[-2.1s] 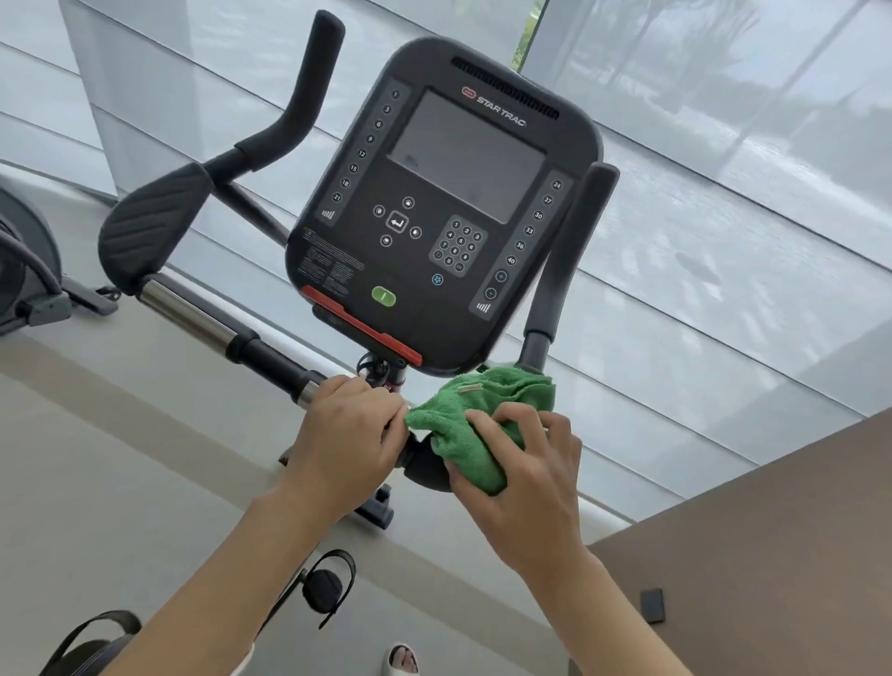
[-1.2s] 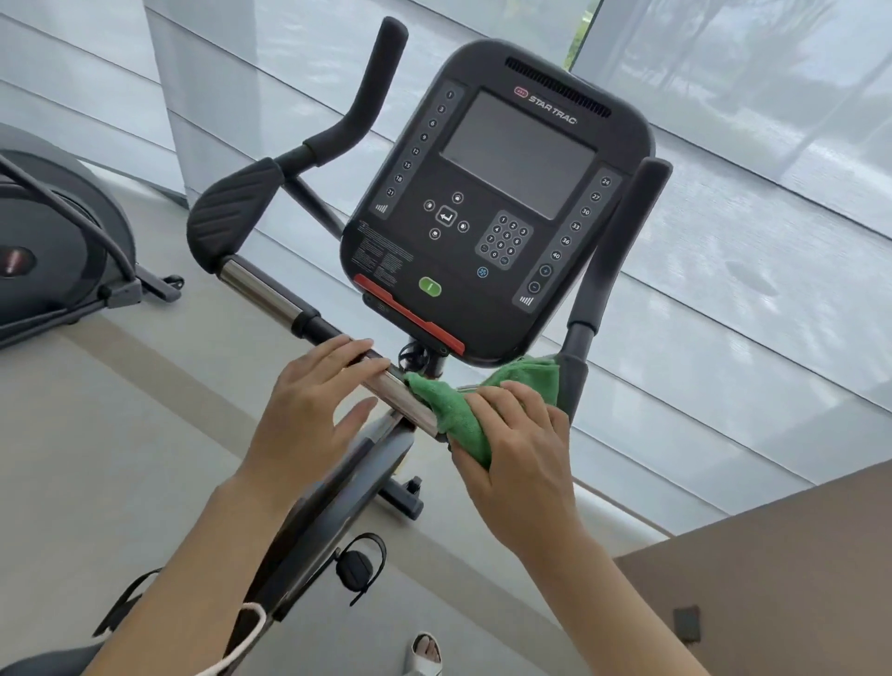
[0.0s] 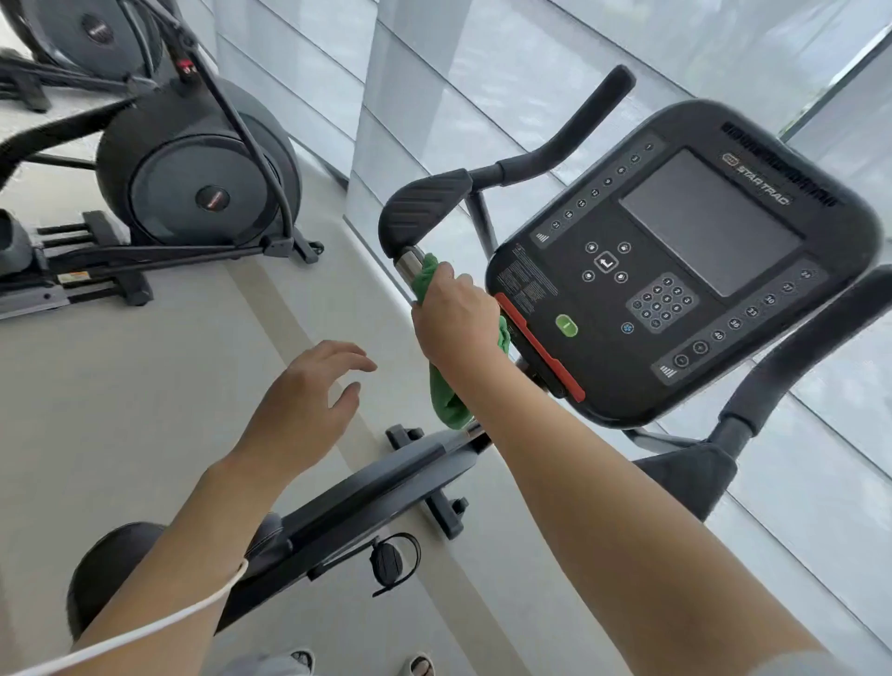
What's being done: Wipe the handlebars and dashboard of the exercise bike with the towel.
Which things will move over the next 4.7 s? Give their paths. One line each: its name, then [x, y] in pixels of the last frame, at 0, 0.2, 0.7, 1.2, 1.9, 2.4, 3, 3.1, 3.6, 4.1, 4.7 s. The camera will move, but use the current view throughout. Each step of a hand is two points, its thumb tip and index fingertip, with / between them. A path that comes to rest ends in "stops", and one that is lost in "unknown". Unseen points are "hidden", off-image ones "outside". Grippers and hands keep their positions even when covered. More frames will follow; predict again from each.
green towel: [449, 342] [421, 309] [483, 384] [599, 482] [672, 466] [679, 473] [654, 482] [651, 484] [631, 484] [562, 516] outside
left hand: [351, 387]/[372, 372] [336, 403]/[358, 393] [398, 398]/[425, 388] [535, 418]/[563, 416] [575, 435]/[570, 447] [574, 433]/[573, 451] [555, 443]/[561, 434] [549, 442]/[558, 433] [531, 491]/[554, 437] [395, 673]/[414, 629] outside
right hand: [423, 297]/[445, 286] [398, 261]/[419, 255] [455, 351]/[482, 338] [606, 493]/[605, 451] [637, 469]/[645, 445] [655, 428]/[688, 464] [586, 495]/[598, 461] [586, 496]/[592, 463] [588, 511]/[585, 477] [511, 555]/[496, 540] outside

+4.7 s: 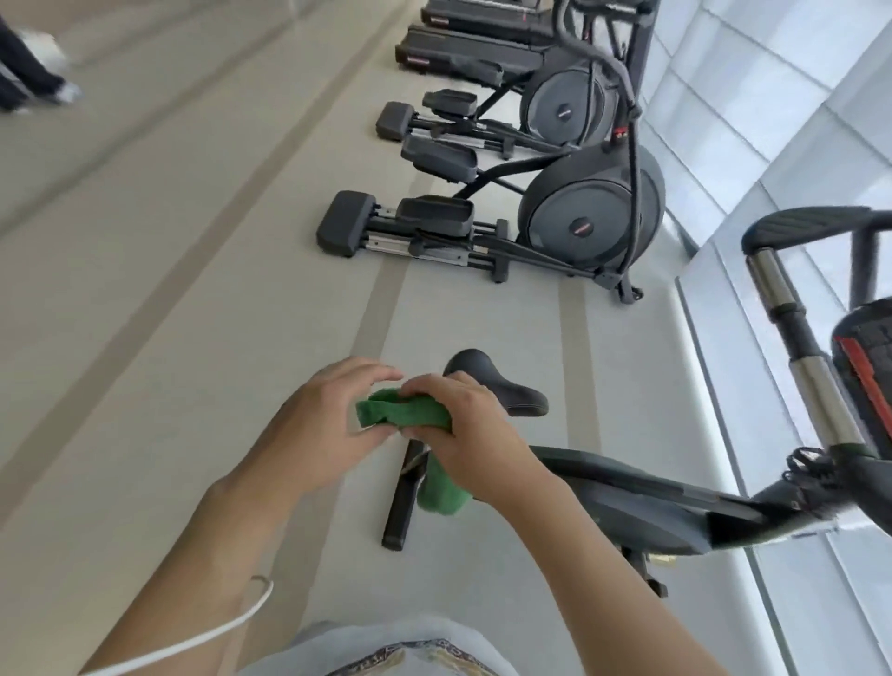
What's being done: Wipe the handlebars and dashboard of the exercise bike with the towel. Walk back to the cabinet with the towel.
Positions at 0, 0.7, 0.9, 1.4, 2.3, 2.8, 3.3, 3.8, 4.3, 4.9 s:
green towel: [418, 429] [30, 433] outside outside outside outside outside outside outside outside
left hand: [390, 429]/[403, 381] outside outside outside outside outside outside outside outside outside
right hand: [408, 429]/[399, 397] [73, 414]/[36, 389] outside outside outside outside outside outside outside outside

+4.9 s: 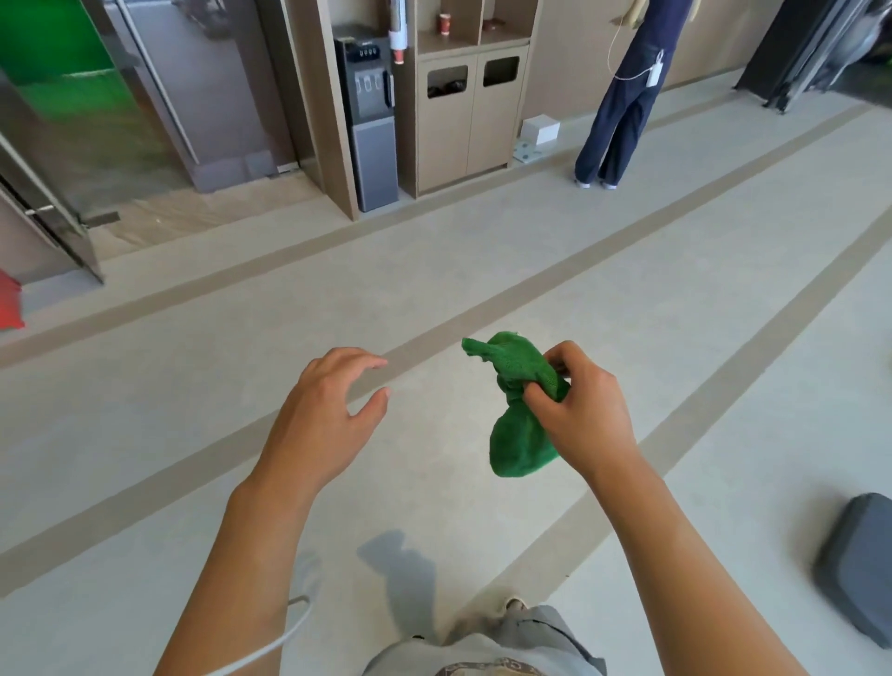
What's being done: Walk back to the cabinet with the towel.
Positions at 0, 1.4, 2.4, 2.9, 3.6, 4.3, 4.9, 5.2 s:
green towel: [520, 400] [525, 189] [452, 118] [457, 93] [462, 77] [417, 50] [418, 41] [422, 26]
left hand: [383, 390]/[385, 367] [452, 180]/[452, 174] [389, 110]/[391, 105] [405, 86]/[407, 81] [426, 70]/[427, 65] [387, 38]/[388, 34] [385, 30]/[385, 27] [393, 18]/[393, 15]
right hand: [535, 388]/[542, 380] [531, 183]/[533, 177] [457, 117]/[458, 110] [461, 90]/[461, 85] [466, 75]/[464, 69] [421, 49]/[419, 43] [422, 40]/[420, 35] [425, 24]/[423, 20]

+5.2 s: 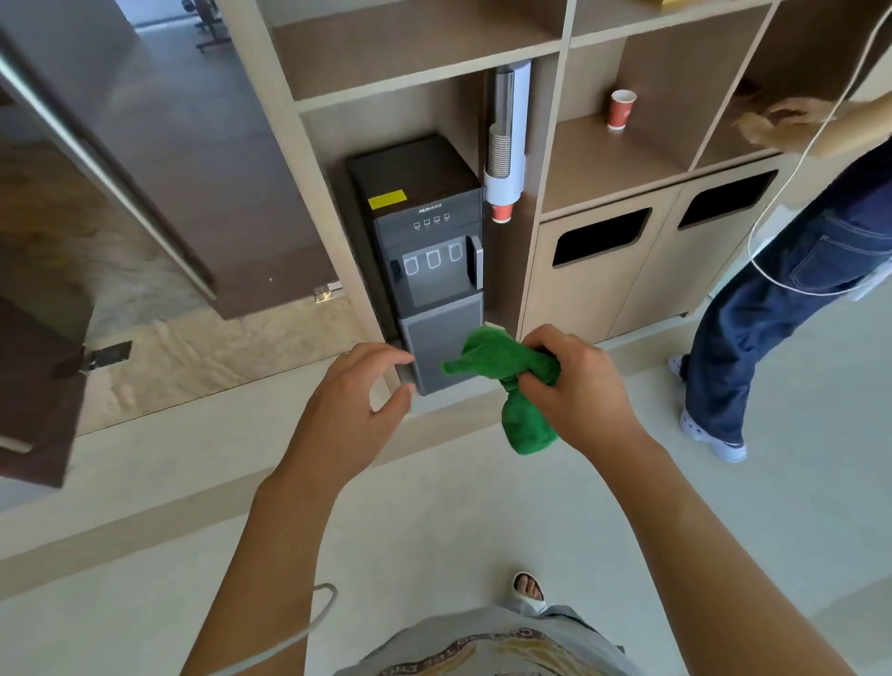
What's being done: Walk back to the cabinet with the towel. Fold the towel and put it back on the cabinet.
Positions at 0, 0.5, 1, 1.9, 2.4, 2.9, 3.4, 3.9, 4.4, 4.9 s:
green towel: [514, 382] [534, 304] [494, 206] [430, 43] [413, 56] [424, 46] [425, 24] [422, 20] [411, 40] [395, 23]
left hand: [405, 384]/[412, 359] [427, 304]/[433, 283] [405, 200]/[410, 184] [376, 67]/[376, 49] [366, 32]/[365, 14] [407, 35]/[404, 13] [461, 26]/[431, 29] [391, 20]/[391, 13] [369, 24]/[374, 8] [336, 2]/[343, 4]
right hand: [528, 375]/[522, 360] [547, 298]/[544, 285] [505, 203]/[501, 188] [443, 40]/[438, 23] [413, 36]/[405, 20] [442, 33]/[423, 11] [445, 13]/[433, 5] outside [450, 31]/[439, 9] outside

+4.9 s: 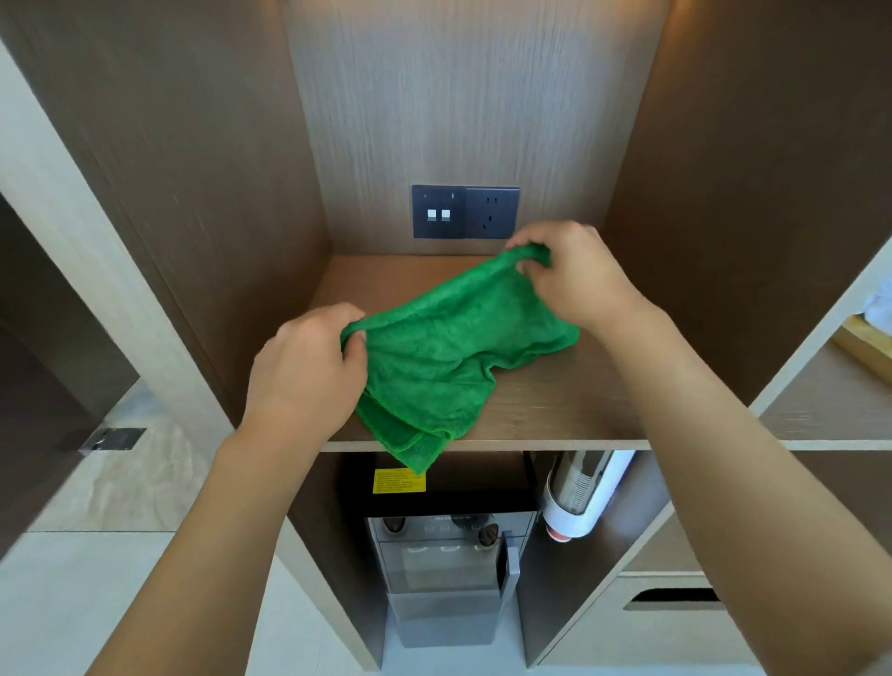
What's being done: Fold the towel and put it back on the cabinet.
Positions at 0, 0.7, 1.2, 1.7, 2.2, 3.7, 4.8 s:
green towel: [446, 348] [402, 377] [409, 364] [389, 366] [463, 368] [479, 364] [483, 371]
left hand: [353, 325]/[366, 323] [335, 397]/[347, 378] [416, 456]/[433, 403] [338, 432]/[371, 423] [491, 409]/[481, 360] [505, 372]/[493, 370] [396, 360]/[418, 348]
right hand: [529, 267]/[508, 254] [430, 340]/[419, 320] [503, 394]/[465, 371] [487, 349]/[450, 329] [544, 365]/[542, 362] [561, 373]/[559, 366] [590, 346]/[560, 331]

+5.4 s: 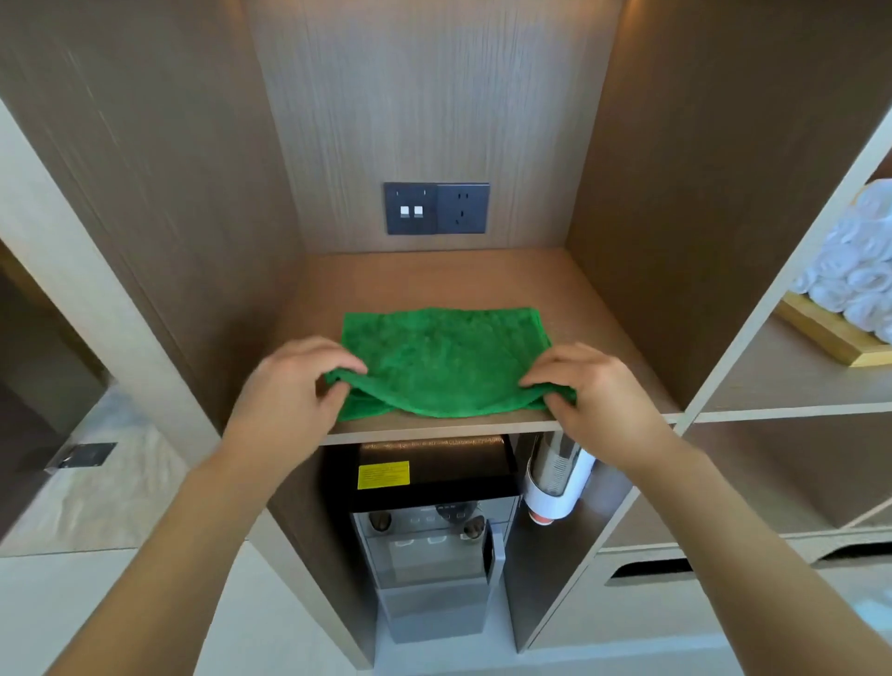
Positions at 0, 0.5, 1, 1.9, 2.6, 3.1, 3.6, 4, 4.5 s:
green towel: [443, 362] [444, 340] [439, 358] [448, 383] [452, 387] [454, 391] [447, 415] [449, 417] [455, 405]
left hand: [337, 388]/[361, 371] [353, 280]/[363, 269] [337, 363]/[355, 345] [424, 351]/[442, 327] [429, 392]/[406, 375] [439, 377]/[433, 335] [414, 439]/[416, 390] [415, 436]/[415, 392] [396, 355]/[398, 333]
right hand: [557, 391]/[526, 380] [527, 264]/[512, 259] [555, 362]/[533, 351] [473, 367]/[475, 345] [477, 360]/[490, 340] [466, 372]/[468, 326] [481, 428]/[468, 367] [477, 431]/[471, 368] [502, 344]/[509, 331]

